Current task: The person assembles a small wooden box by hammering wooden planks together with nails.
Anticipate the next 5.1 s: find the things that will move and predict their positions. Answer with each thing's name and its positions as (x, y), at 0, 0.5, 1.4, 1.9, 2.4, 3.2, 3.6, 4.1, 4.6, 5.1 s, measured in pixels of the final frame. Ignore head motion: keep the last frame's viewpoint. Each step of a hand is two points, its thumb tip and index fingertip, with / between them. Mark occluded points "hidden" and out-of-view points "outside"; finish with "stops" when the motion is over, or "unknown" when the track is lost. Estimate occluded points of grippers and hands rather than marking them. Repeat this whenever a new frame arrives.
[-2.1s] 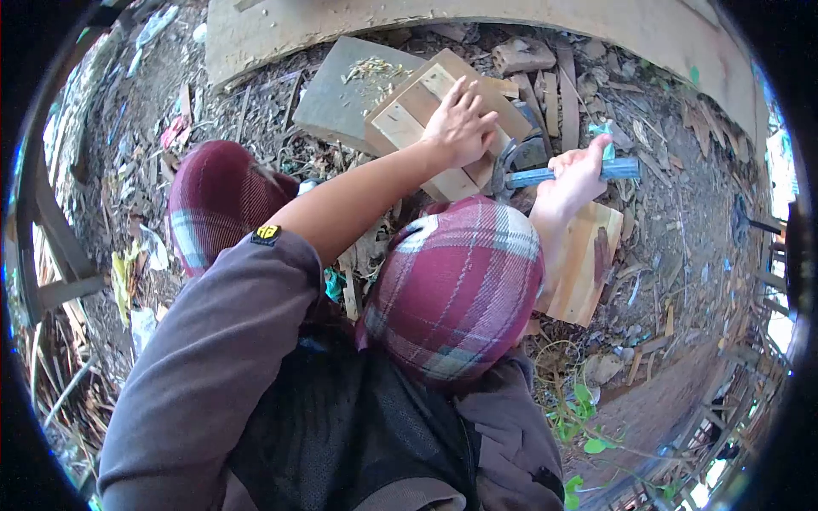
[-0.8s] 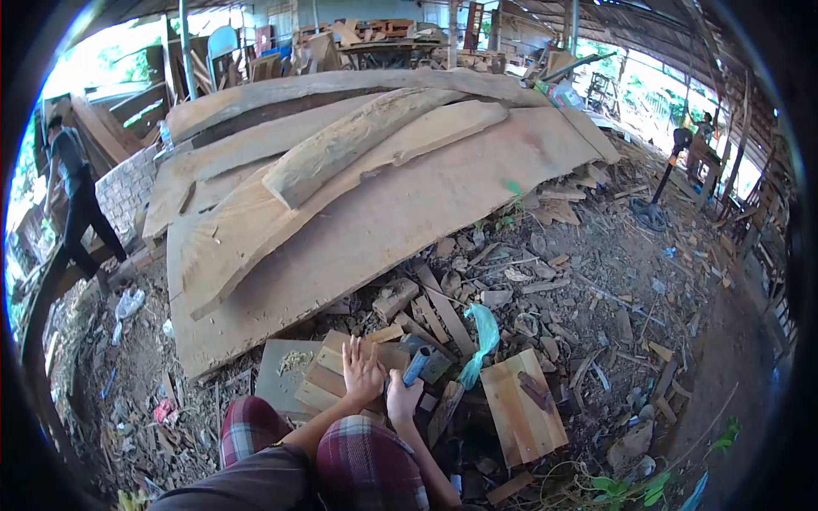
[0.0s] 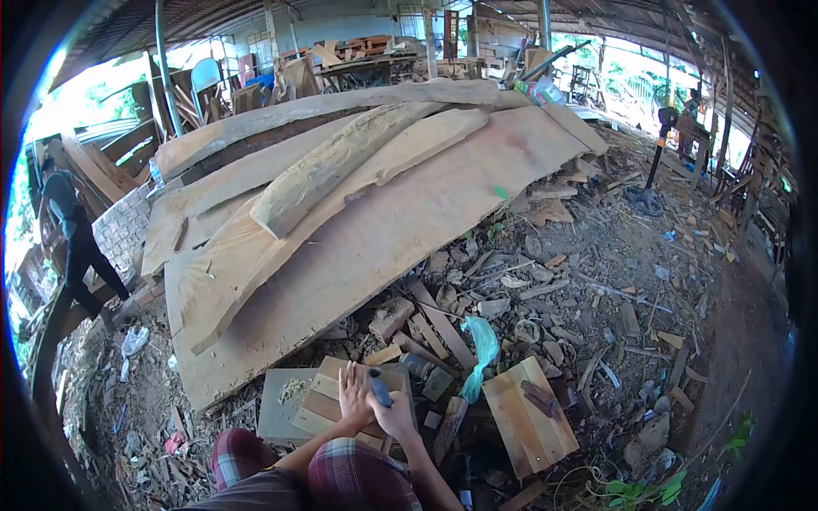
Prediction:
claw hammer with blue handle: (383, 395) (410, 388) (403, 389) (392, 394) (414, 405) (414, 404) (418, 405) (419, 402) (412, 406) (425, 395)
small three-slat wooden panel: (336, 401) (336, 401) (335, 413) (340, 411) (345, 417) (344, 416) (342, 413) (349, 412) (356, 415) (357, 417)
right hand: (372, 395)/(377, 407) (393, 385)/(395, 399) (384, 381)/(394, 394) (376, 386)/(391, 401) (402, 394)/(412, 412) (406, 402)/(414, 410) (413, 405)/(419, 410) (418, 403)/(422, 408) (432, 365)/(423, 393) (437, 363)/(435, 384)

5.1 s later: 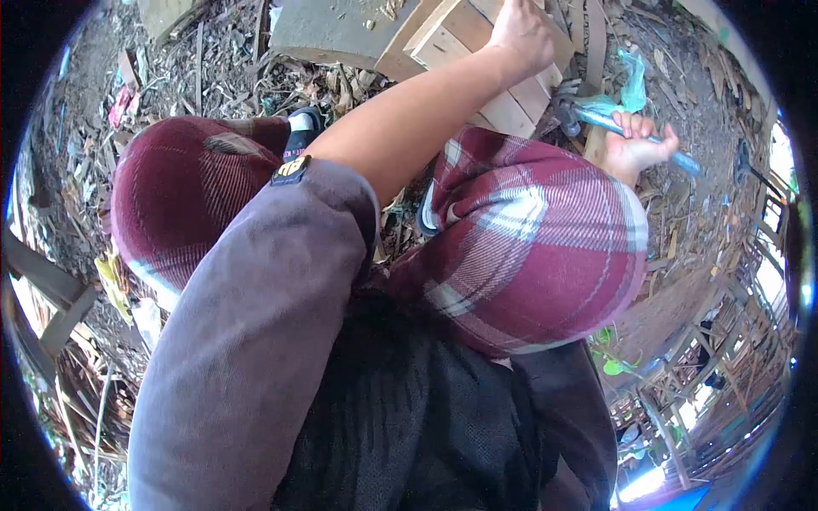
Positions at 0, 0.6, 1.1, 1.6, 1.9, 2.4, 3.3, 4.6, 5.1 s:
claw hammer with blue handle: (620, 125) (628, 125) (625, 148) (625, 180) (624, 176) (618, 165) (604, 177) (621, 139) (672, 140)
small three-slat wooden panel: (486, 61) (487, 57) (484, 60) (486, 53) (472, 35) (485, 43) (502, 40) (513, 60) (526, 67)
left hand: (548, 39)/(534, 18) (547, 36)/(531, 1) (548, 34)/(532, 11) (553, 45)/(552, 15) (535, 53)/(535, 25) (573, 62)/(558, 19) (574, 69)/(577, 25) (557, 68)/(566, 57) (582, 57)/(575, 40)
right hand: (671, 126)/(648, 137) (690, 111)/(650, 117) (679, 151)/(639, 151) (657, 174)/(628, 178) (644, 157)/(618, 158) (628, 152)/(603, 165) (588, 156)/(582, 159) (643, 111)/(623, 124) (690, 117)/(651, 136)

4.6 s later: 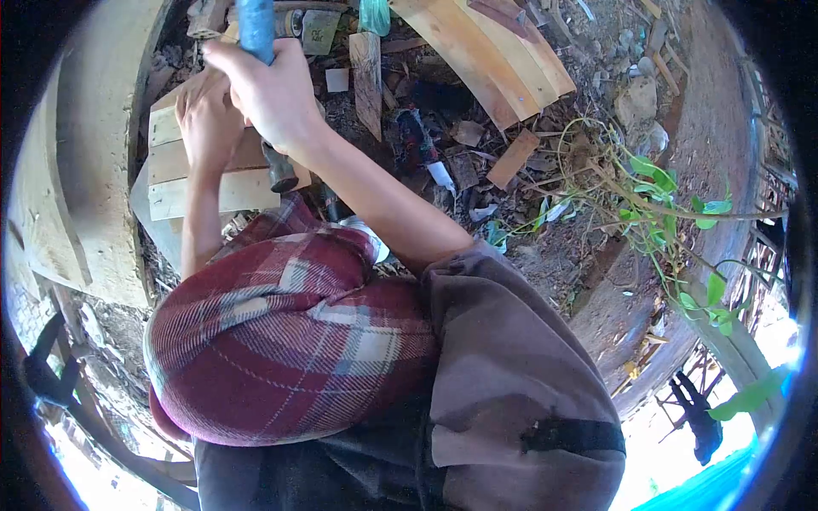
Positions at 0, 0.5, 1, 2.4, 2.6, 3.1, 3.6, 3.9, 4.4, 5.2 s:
claw hammer with blue handle: (265, 83) (170, 82) (48, 160) (115, 270) (116, 277) (134, 288) (153, 299) (154, 290) (163, 269) (202, 272)
small three-slat wooden panel: (211, 153) (195, 172) (185, 161) (171, 158) (175, 151) (198, 149) (194, 158) (196, 141) (199, 134) (208, 148)
left hand: (235, 96)/(234, 74) (192, 102)/(186, 95) (183, 193)/(193, 179) (162, 216)/(160, 217) (131, 189)/(136, 182) (156, 152)/(160, 156) (146, 167)/(157, 154) (149, 160)/(154, 148) (145, 159)/(145, 153) (247, 131)/(241, 86)
right hand: (212, 57)/(231, 89) (101, 119)/(178, 116) unknown

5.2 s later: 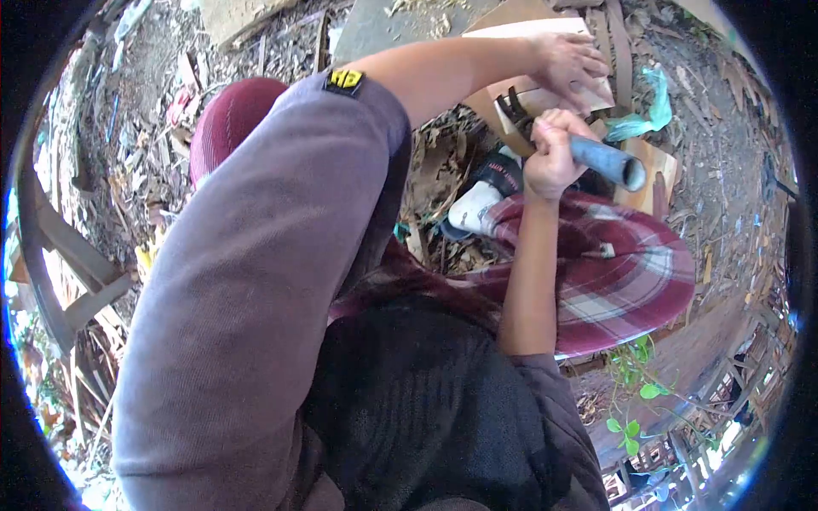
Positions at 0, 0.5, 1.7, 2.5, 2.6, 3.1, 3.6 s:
claw hammer with blue handle: (565, 142) (574, 131) (699, 253) (675, 108) (634, 54) (572, 103) (581, 176)
small three-slat wooden panel: (543, 69) (538, 59) (643, 81) (530, 56) (528, 58) (524, 56) (532, 61)
left hand: (584, 112)/(611, 100) (586, 102)/(598, 88) (631, 66)/(648, 54) (498, 51)/(489, 50) (498, 53)/(488, 52) (495, 46)/(485, 45) (502, 52)/(497, 34)
right hand: (540, 120)/(546, 136) (539, 99)/(545, 104) (735, 237)/(706, 237) (746, 143)/(704, 125) (694, 63)/(647, 55) (613, 111)/(574, 88) (577, 172)/(600, 162)

